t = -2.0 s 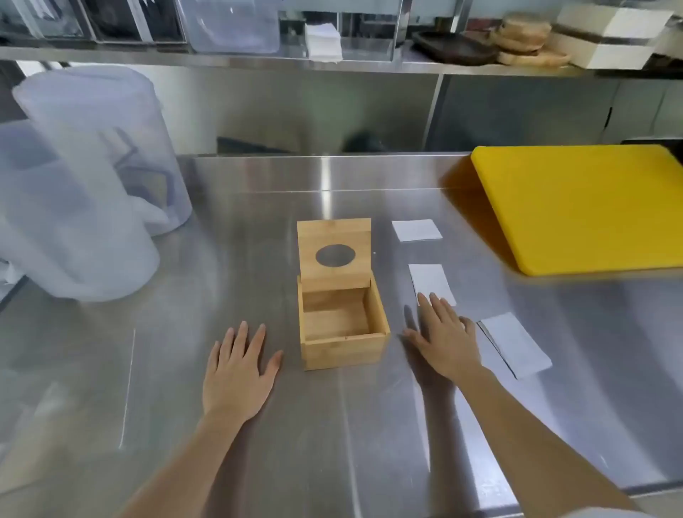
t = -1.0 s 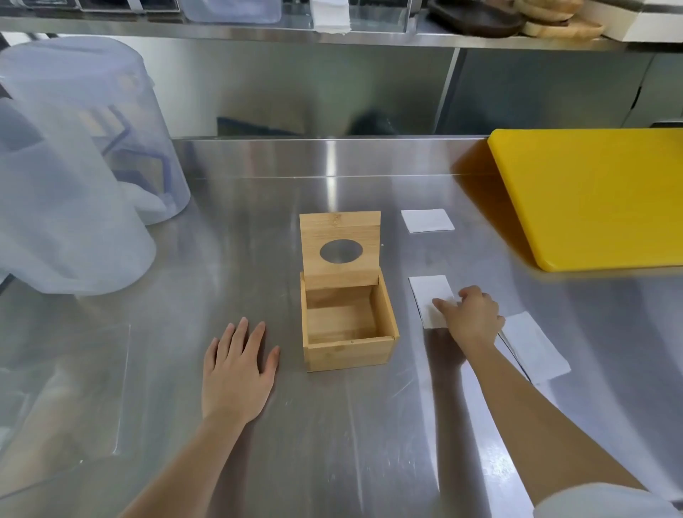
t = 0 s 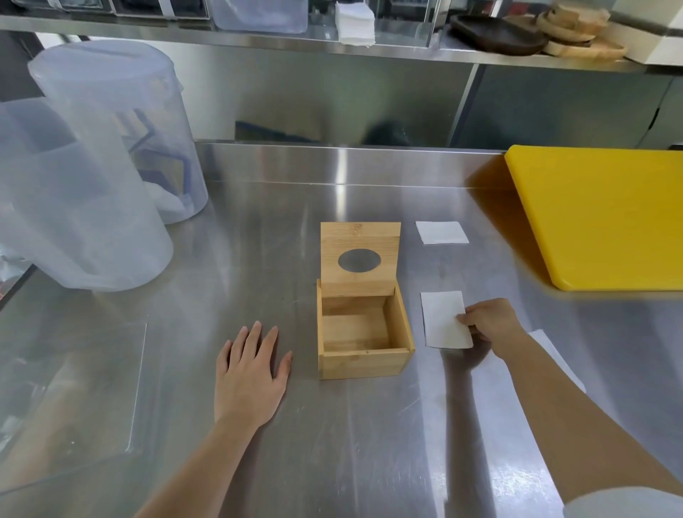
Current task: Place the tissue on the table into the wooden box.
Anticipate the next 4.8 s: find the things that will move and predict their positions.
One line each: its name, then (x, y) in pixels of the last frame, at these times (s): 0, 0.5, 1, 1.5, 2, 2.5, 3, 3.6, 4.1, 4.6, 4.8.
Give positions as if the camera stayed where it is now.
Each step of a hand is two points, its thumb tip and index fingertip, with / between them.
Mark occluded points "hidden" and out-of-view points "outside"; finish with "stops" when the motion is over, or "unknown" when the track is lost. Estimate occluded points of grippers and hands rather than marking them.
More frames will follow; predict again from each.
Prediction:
white folded tissue: (446, 319) (449, 295) (367, 340) (348, 341) (355, 336) (355, 336) (355, 336) (355, 336) (355, 336) hidden hidden
white folded tissue: (555, 356) (555, 356) (555, 356) (555, 356) (555, 356) (537, 367) (535, 371) (518, 348) (409, 347) (363, 342) (349, 340)
right hand: (459, 317)/(463, 316) (457, 276)/(455, 282) (364, 315)/(360, 320) (353, 319)/(352, 327) (373, 284)/(370, 289) (533, 331)/(541, 347) (525, 367)/(546, 368) (529, 328)/(522, 334) (406, 318)/(409, 329) (354, 326)/(360, 339) (353, 324)/(353, 331)

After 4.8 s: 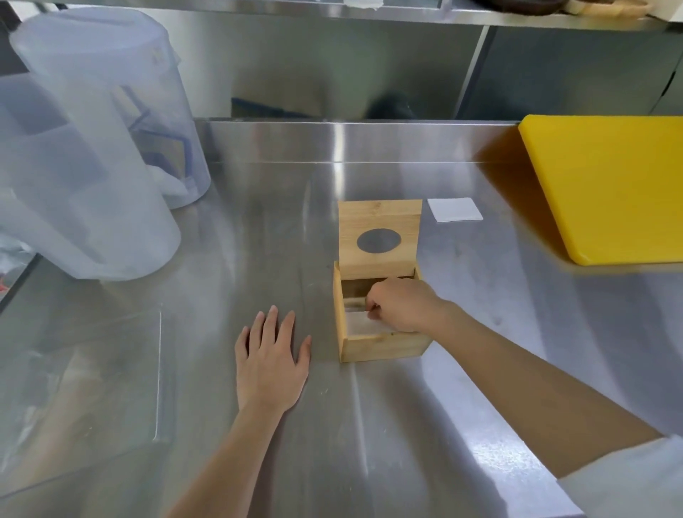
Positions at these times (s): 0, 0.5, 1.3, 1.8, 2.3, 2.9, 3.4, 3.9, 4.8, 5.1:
white folded tissue: (455, 209) (455, 209) (451, 209) (455, 211) (454, 219) (465, 223) (408, 331) (371, 326) (380, 319) (380, 319)
left hand: (305, 337)/(289, 316) (305, 337)/(288, 315) (306, 339)/(288, 319) (307, 332)/(288, 318) (307, 332)/(287, 319) (307, 334)/(287, 316) (308, 335)/(289, 314) (306, 336)/(288, 313) (306, 338)/(289, 314) (308, 315)/(292, 300)
right hand: (372, 307)/(371, 314) (369, 297)/(372, 302) (469, 210)/(461, 212) (447, 216)/(448, 196) (460, 204)/(454, 209) (470, 206)/(467, 205) (393, 311)/(392, 320) (367, 310)/(376, 317) (359, 290)/(365, 295) (378, 247)/(373, 248)

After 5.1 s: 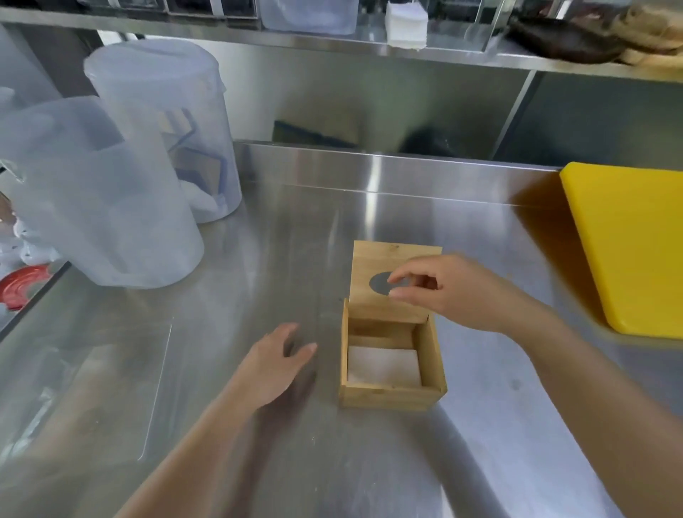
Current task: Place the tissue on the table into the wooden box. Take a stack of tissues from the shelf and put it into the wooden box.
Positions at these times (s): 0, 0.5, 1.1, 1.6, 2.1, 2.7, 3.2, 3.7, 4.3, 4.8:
stack of white tissues: (407, 26) (407, 26) (407, 26) (407, 21) (394, 71) (421, 76) (433, 130) (417, 229) (411, 298) (394, 320)
left hand: (312, 343)/(299, 324) (362, 55)/(359, 66) outside (413, 34)/(409, 16) (357, 41)/(386, 84) (406, 26)/(396, 53) (405, 122)/(401, 127) (390, 230)/(388, 228) (375, 282)/(382, 292) (376, 317)/(365, 317)
right hand: (387, 288)/(383, 287) (423, 96)/(417, 104) (439, 3)/(441, 22) (418, 13)/(417, 32) (416, 63)/(412, 72) (452, 64)/(444, 82) (478, 112)/(467, 122) (464, 213)/(454, 223) (455, 305)/(456, 315) (430, 319)/(433, 324)

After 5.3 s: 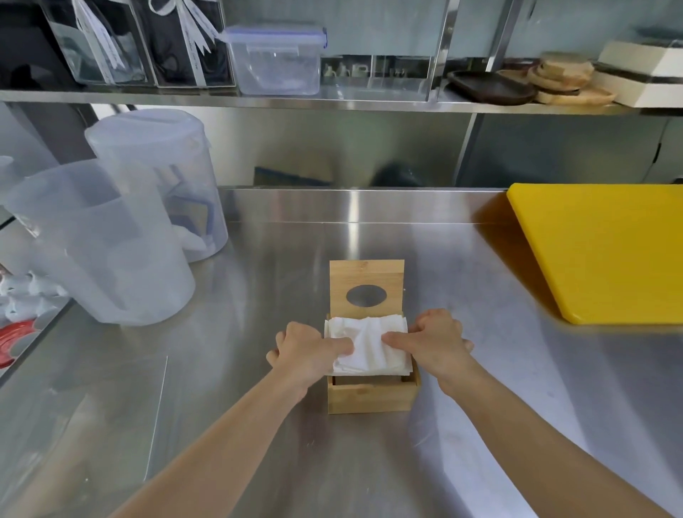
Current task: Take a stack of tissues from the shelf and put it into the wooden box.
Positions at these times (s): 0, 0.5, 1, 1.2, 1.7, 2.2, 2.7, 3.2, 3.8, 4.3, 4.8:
stack of white tissues: (368, 345) (370, 354) (370, 356) (367, 354) (365, 359) (370, 355) (365, 365) (367, 361) (365, 365) stops
left hand: (349, 344)/(321, 350) (360, 349)/(344, 371) (364, 356)/(349, 366) (365, 356)/(344, 360) (353, 367)/(332, 335) (372, 366)/(371, 374) (354, 362)/(343, 362) (330, 362)/(324, 372) (342, 372)/(330, 368) (322, 300)/(319, 297) (334, 313)/(327, 312)
right hand: (383, 331)/(406, 338) (386, 340)/(397, 347) (388, 344)/(392, 341) (382, 349)/(389, 342) (388, 346)/(389, 337) (376, 361)/(377, 370) (384, 365)/(392, 371) (392, 356)/(406, 363) (397, 356)/(403, 367) (402, 307)/(407, 304) (396, 305)/(395, 305)

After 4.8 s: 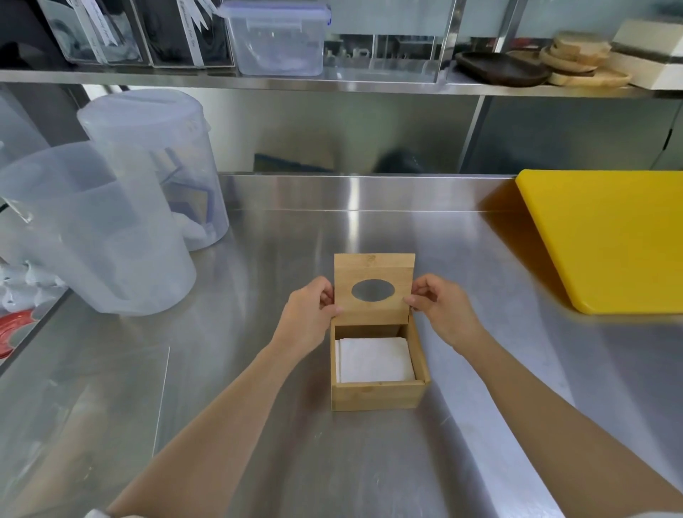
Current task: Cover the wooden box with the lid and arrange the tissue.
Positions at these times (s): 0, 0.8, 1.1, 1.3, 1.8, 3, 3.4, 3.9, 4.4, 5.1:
left hand: (341, 303)/(334, 302) (365, 318)/(355, 300) (361, 354)/(353, 315) (360, 361)/(357, 315) (409, 394)/(365, 306) (404, 390)/(363, 305) (402, 388)/(366, 305) (403, 377)/(370, 313) (374, 341)/(372, 333) (362, 338)/(353, 346)
right hand: (405, 295)/(405, 295) (400, 311)/(388, 301) (398, 354)/(388, 314) (393, 363)/(389, 317) (391, 351)/(382, 325) (367, 340)/(361, 328) (371, 332)/(366, 338) (378, 337)/(382, 345) (383, 334)/(384, 339) (384, 335)/(391, 333)

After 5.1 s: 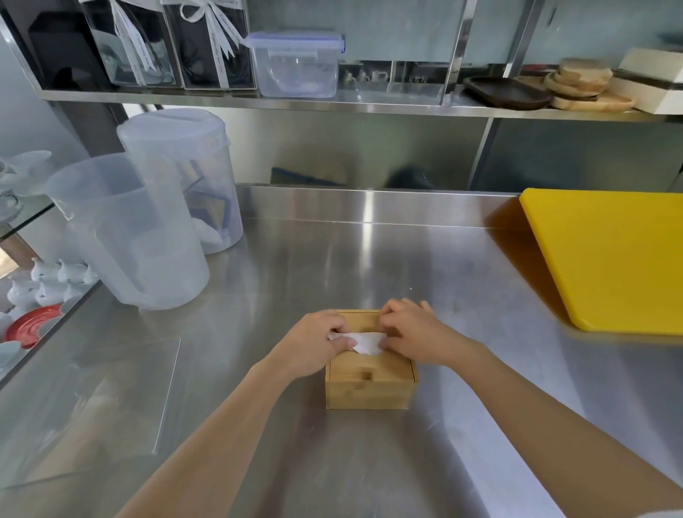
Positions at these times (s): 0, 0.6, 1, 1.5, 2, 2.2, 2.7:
left hand: (356, 337)/(347, 344) (357, 334)/(351, 337) (349, 343)/(337, 345) (341, 328)/(341, 331) (335, 323)/(334, 333) (342, 331)/(335, 335) (338, 335)/(335, 333)
right hand: (378, 336)/(384, 335) (389, 333)/(391, 340) (386, 337)/(390, 337) (390, 336)/(391, 315) (382, 338)/(387, 335) (389, 329)/(391, 336) (391, 322)/(390, 332)

